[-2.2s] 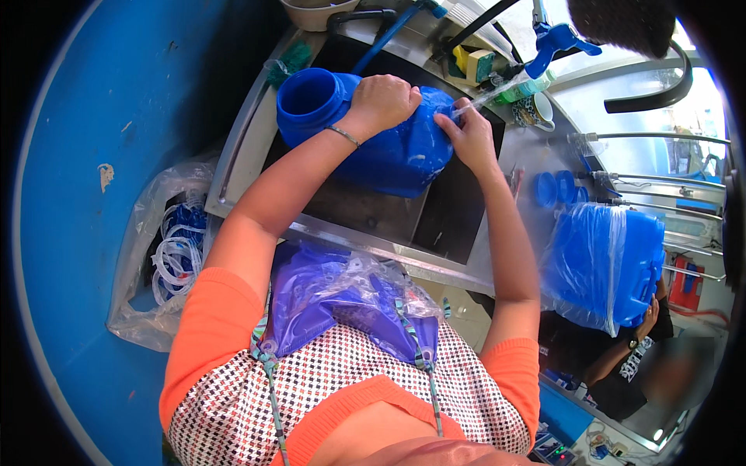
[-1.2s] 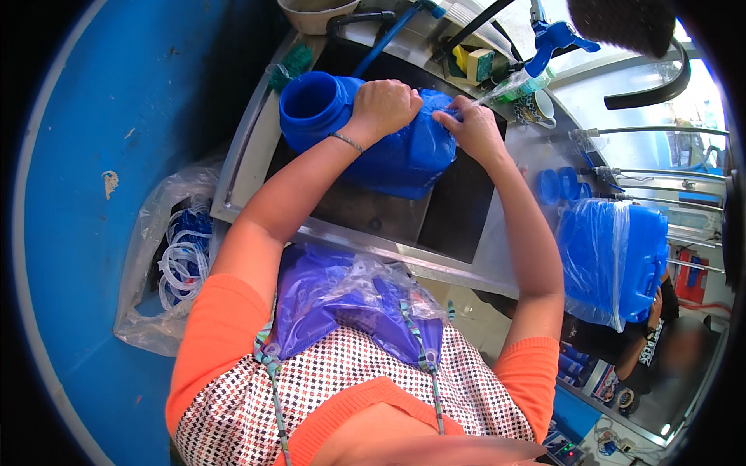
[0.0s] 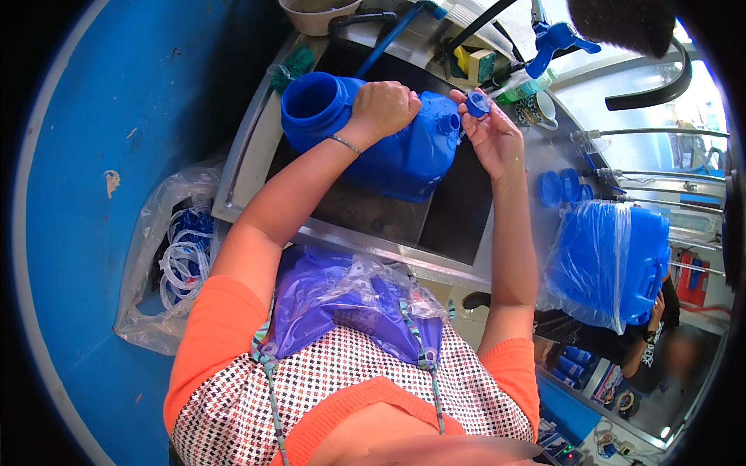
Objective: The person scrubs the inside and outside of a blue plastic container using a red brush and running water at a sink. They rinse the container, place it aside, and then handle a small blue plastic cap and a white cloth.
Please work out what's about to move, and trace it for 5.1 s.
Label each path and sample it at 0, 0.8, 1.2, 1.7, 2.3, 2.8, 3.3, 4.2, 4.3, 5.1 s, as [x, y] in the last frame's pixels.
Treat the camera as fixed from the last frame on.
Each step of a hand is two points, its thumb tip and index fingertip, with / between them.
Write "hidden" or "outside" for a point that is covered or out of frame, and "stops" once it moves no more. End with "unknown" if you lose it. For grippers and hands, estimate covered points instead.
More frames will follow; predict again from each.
large blue plastic container: [377, 149] [380, 149] [397, 129] [419, 131] [421, 128] [420, 129] [421, 133] [486, 212] [482, 212] [421, 206]
small blue cap: [478, 106] [463, 122] [485, 148] [495, 178] [490, 179] [485, 175] hidden hidden hidden hidden
right hand: [492, 106]/[476, 90] [463, 127]/[461, 111] [484, 155]/[492, 150] [495, 177]/[502, 175] [482, 180]/[497, 174] [481, 171]/[492, 172] [480, 160]/[500, 161] [540, 270]/[530, 266] [537, 270]/[525, 265] [528, 190]/[529, 186]

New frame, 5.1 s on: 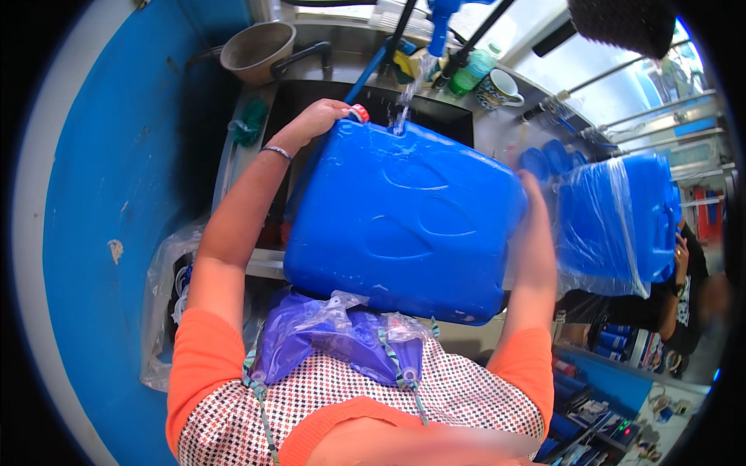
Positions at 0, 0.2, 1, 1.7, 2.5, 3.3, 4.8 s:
large blue plastic container: [402, 221] [407, 222] [417, 227] [420, 231] [435, 241] [429, 238] [426, 237]
red toothbrush: hidden [490, 97] [402, 115] [392, 115] [420, 107] [412, 130] [452, 113]
left hand: [348, 111]/[353, 115] [357, 113]/[361, 115] [384, 120]/[390, 117] [383, 124]/[386, 123] [391, 133]/[391, 130] [392, 140]/[403, 138] [421, 141]/[411, 137]
right hand: [516, 175]/[517, 171] [510, 129]/[505, 112] [426, 113]/[425, 116] [418, 126]/[424, 129] [416, 122]/[422, 124] [432, 134]/[434, 132] [448, 114]/[447, 113]

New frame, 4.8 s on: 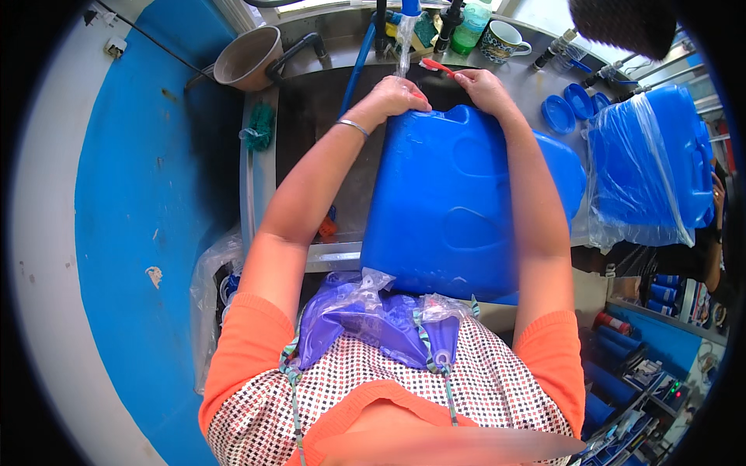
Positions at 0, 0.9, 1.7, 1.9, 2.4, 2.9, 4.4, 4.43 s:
large blue plastic container: [457, 204] [455, 201] [459, 202] [459, 201] [458, 204] [460, 204] [454, 144] [455, 144]
red toothbrush: [446, 71] [449, 89] [433, 88] [430, 82] [429, 89] hidden hidden hidden
left hand: [431, 107]/[421, 105] [401, 101]/[408, 89] [401, 102]/[407, 91] [401, 104]/[406, 91] [399, 103]/[390, 86] [426, 97]/[406, 97] [348, 141]/[336, 137] [348, 141]/[336, 137]
right hand: [454, 75]/[452, 74] [455, 92]/[452, 88] [444, 89]/[442, 86] [448, 86]/[442, 82] [443, 87]/[437, 89] [432, 79]/[428, 64] [555, 178]/[568, 182] [555, 177]/[568, 182]

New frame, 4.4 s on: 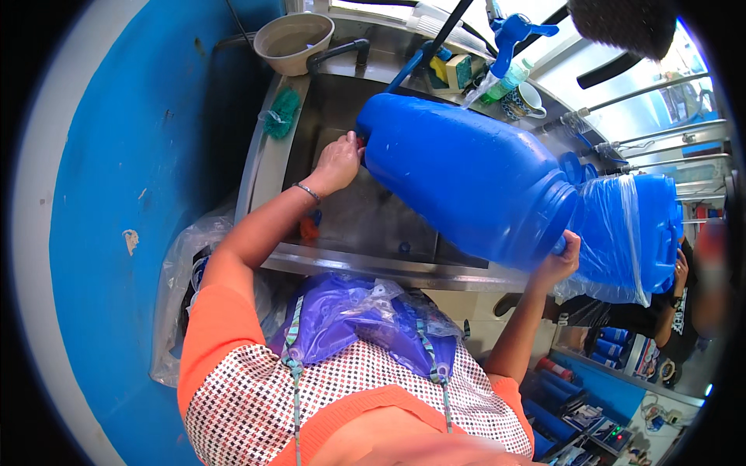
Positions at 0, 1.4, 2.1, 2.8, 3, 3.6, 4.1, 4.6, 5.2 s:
large blue plastic container: [469, 181] [401, 146] [430, 154] [383, 168] [392, 167] [394, 166] [391, 165] [407, 151] [431, 154]
blue faucet handle: [529, 28] [529, 28] [529, 28] [529, 28] hidden hidden hidden [532, 33] [511, 26]
left hand: [364, 150]/[353, 143] [392, 129]/[401, 125] [324, 146]/[341, 139] [370, 149]/[340, 113] [371, 146]/[357, 116] [375, 147]/[368, 123] [373, 147]/[365, 122] [390, 113]/[384, 91] [428, 103]/[429, 85]
right hand: [546, 228]/[557, 234] [525, 174]/[514, 168] [524, 194]/[508, 185] [418, 155]/[422, 125] outside unknown

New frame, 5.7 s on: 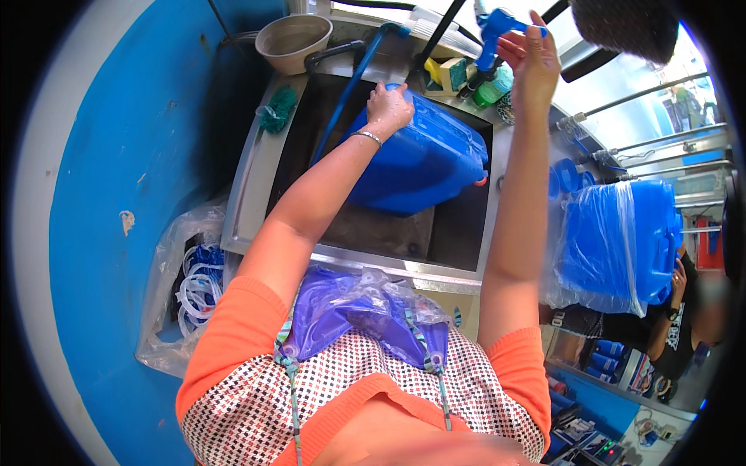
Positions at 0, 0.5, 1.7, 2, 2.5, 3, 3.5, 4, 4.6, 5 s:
large blue plastic container: [420, 154] [414, 160] [412, 176] [412, 172] [409, 170] [409, 160] [391, 154] [371, 165] [423, 180] [421, 163]
left hand: [409, 104]/[406, 87] [408, 102]/[404, 84] [412, 142]/[389, 120] [427, 133]/[413, 102] [430, 143]/[407, 100] [426, 136]/[409, 96] [382, 131]/[359, 95] [329, 170]/[299, 132] [440, 131]/[438, 99] [463, 78]/[461, 93]
right hand: [527, 27]/[521, 16] [437, 113]/[420, 110] [431, 105]/[411, 104] [443, 96]/[426, 96] [436, 97]/[417, 98] [470, 81]/[460, 88] [451, 112]/[460, 116] [447, 142]/[427, 156] [487, 223]/[463, 213] [478, 205]/[457, 199]

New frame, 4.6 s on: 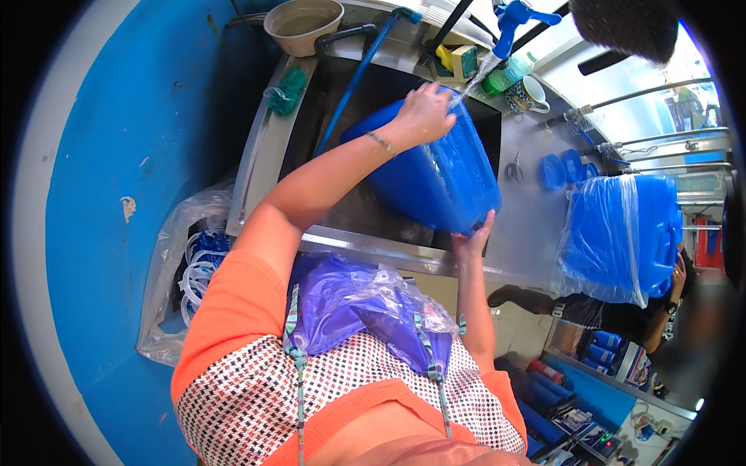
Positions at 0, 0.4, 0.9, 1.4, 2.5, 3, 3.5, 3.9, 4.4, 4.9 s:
large blue plastic container: [434, 165] [430, 149] [414, 150] [409, 143] [393, 155] [418, 157] [413, 147] [413, 149] [416, 154] [426, 165]
left hand: [453, 117]/[451, 85] [478, 66]/[475, 80] [548, 33]/[536, 26] [530, 9]/[531, 6] [349, 135]/[318, 119] [423, 95]/[414, 79] unknown
right hand: [496, 209]/[471, 200] [487, 192]/[466, 186] [467, 161]/[447, 161] [470, 176]/[450, 173] [468, 155]/[451, 161] [489, 193]/[468, 185] [487, 179]/[465, 177] [486, 183]/[465, 179] [488, 196]/[464, 191] [492, 208]/[467, 199]

